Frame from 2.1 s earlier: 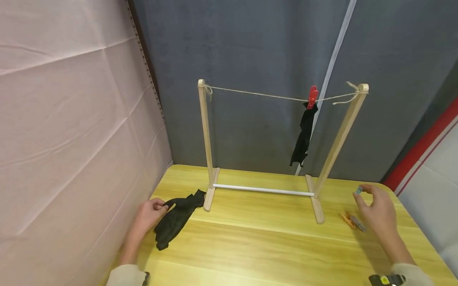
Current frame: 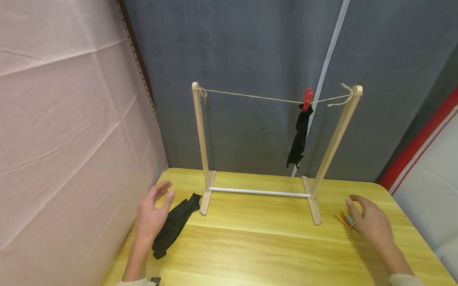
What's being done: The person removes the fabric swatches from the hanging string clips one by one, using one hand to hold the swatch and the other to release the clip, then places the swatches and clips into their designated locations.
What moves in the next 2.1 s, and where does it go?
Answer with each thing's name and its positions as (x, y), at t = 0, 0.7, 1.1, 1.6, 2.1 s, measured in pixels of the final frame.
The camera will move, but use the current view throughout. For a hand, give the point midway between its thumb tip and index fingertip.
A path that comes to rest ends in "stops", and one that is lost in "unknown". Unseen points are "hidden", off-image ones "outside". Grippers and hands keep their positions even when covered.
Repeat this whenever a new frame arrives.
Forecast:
left hand: (170, 188) (207, 185) (232, 178) (267, 176) (281, 166)
right hand: (351, 201) (341, 188) (332, 186) (324, 186) (322, 174)

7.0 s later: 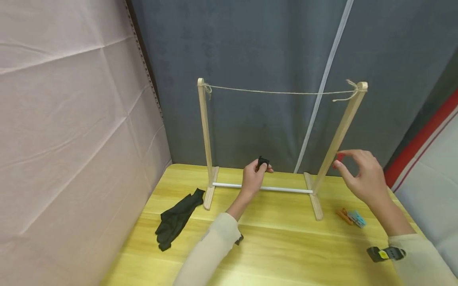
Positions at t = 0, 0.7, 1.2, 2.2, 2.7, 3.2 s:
black fabric swatch: hidden (233, 173) (200, 181) (183, 208) stops
red clothespin: hidden (358, 191) (371, 196) (370, 212) stops

